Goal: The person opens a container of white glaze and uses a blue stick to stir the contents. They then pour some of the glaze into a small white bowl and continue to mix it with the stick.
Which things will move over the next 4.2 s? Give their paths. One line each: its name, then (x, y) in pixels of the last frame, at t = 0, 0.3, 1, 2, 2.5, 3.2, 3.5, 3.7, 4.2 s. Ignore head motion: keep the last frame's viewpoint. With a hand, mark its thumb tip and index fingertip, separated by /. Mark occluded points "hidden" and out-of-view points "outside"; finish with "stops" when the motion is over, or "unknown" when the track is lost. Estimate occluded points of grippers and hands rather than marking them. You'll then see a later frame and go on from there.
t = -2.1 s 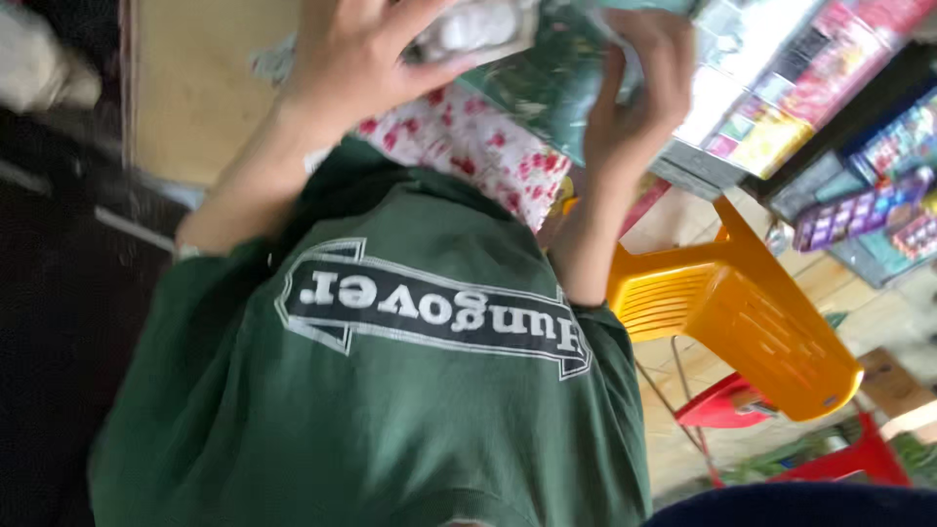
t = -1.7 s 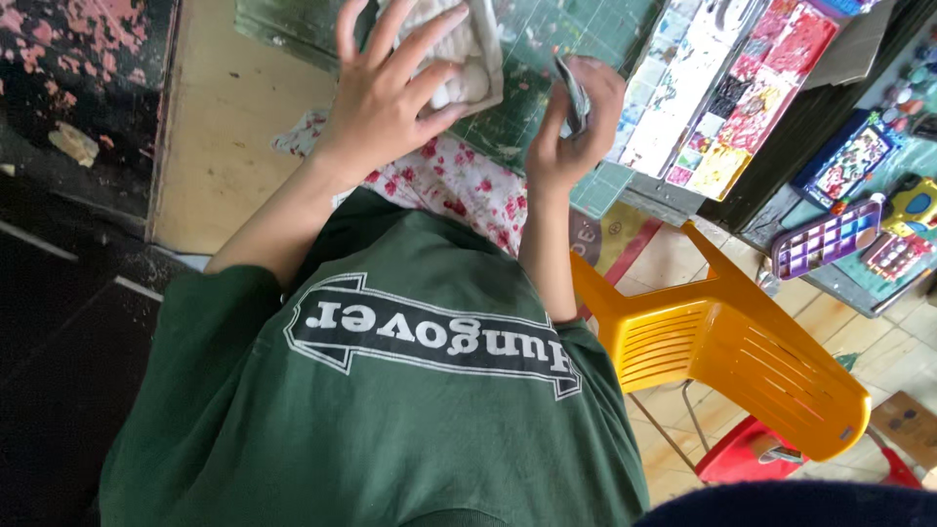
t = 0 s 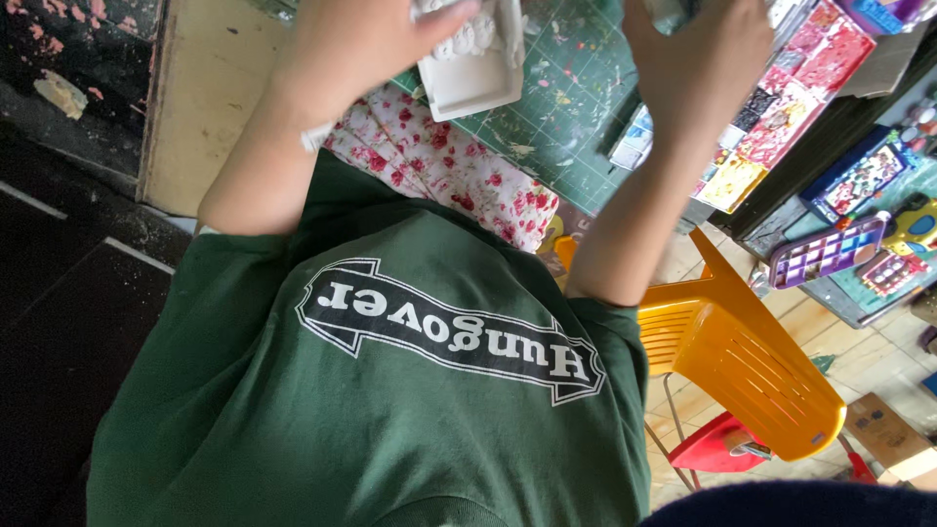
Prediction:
white plaster figurine: hidden (467, 36) (483, 69) (534, 108) (531, 113) (539, 116) (537, 118) (530, 118) (516, 131)
gray folded sandpaper disc: (669, 12) (668, 14) (597, 137) (586, 175) (591, 181) (590, 183) (588, 180) (585, 180) (617, 157)
right hand: outside outside (592, 129)/(616, 112) (585, 153)/(596, 146) (589, 156)/(596, 152) (587, 157)/(593, 152) (584, 156)/(592, 152) (581, 162)/(589, 157) (631, 163)/(664, 142)

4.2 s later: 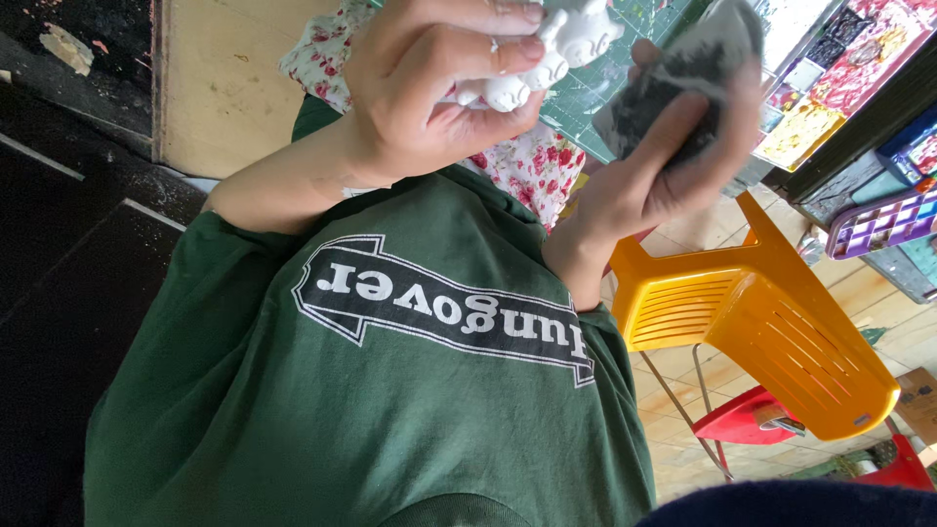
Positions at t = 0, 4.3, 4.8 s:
white rectangular tray: outside outside (505, 11)
gray folded sandpaper disc: (681, 88) (636, 4) (571, 2)
right hand: (701, 96)/(753, 64) outside outside

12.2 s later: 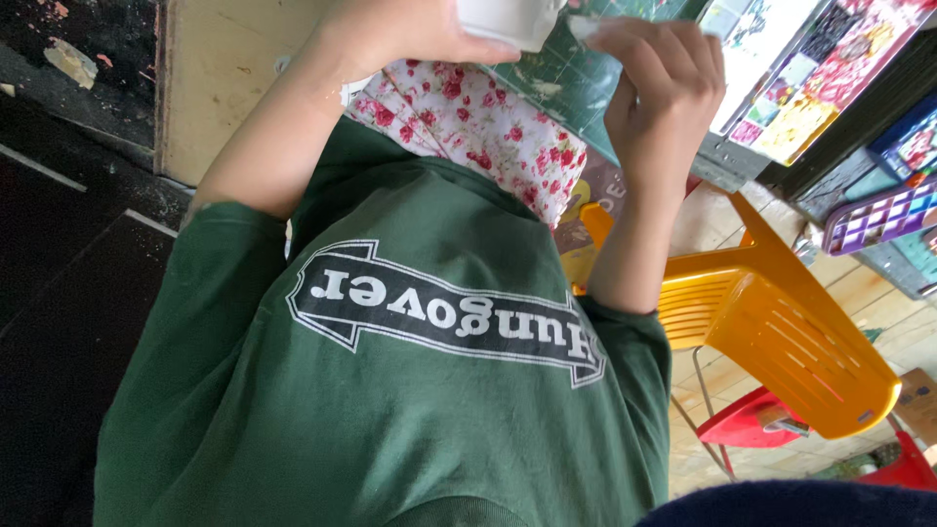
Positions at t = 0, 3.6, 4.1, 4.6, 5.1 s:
gray folded sandpaper disc: (608, 37) (699, 56) stops
small white glaze bottle: hidden hidden hidden (718, 10) (663, 23)
right hand: (630, 58)/(597, 40) outside outside (748, 35)/(724, 25) (681, 66)/(671, 55)

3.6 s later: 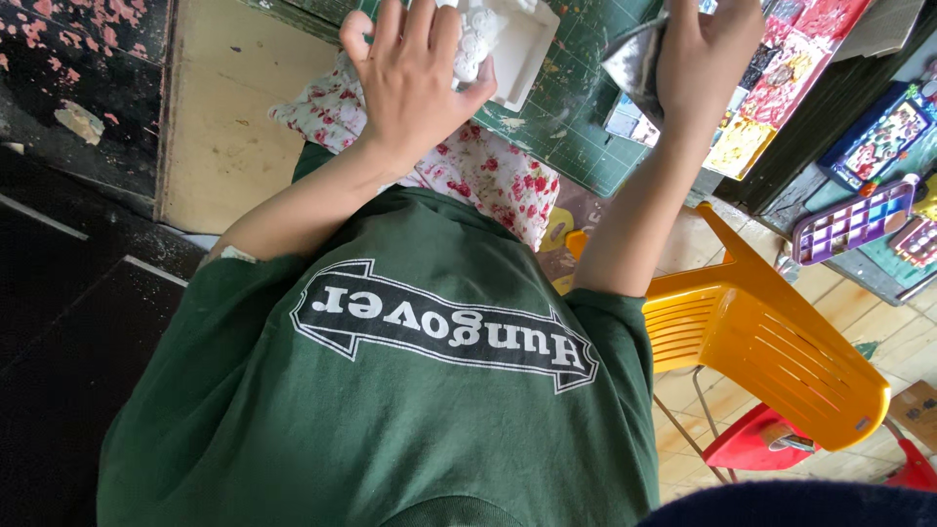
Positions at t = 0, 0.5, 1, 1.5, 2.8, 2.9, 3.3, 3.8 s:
gray folded sandpaper disc: (637, 66) (637, 66) (637, 66) (637, 66) (637, 66) (637, 66) (547, 168) (546, 52)
small white glaze bottle: hidden hidden (663, 50) (614, 59) (542, 12) (542, 29) (505, 78) outside
right hand: outside outside (691, 66)/(671, 59) (635, 96)/(627, 87) (564, 40)/(589, 9) (552, 50)/(576, 26) (529, 108)/(553, 88) outside

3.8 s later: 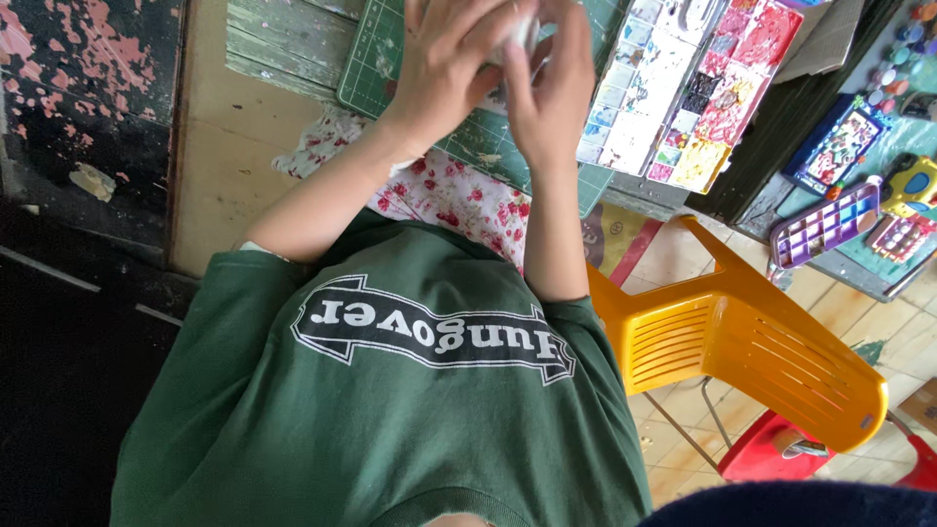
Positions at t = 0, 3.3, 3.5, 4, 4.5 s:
gray folded sandpaper disc: (505, 91) (547, 95) stops
small white glaze bottle: (515, 32) (487, 12) (487, 12) (487, 12) hidden

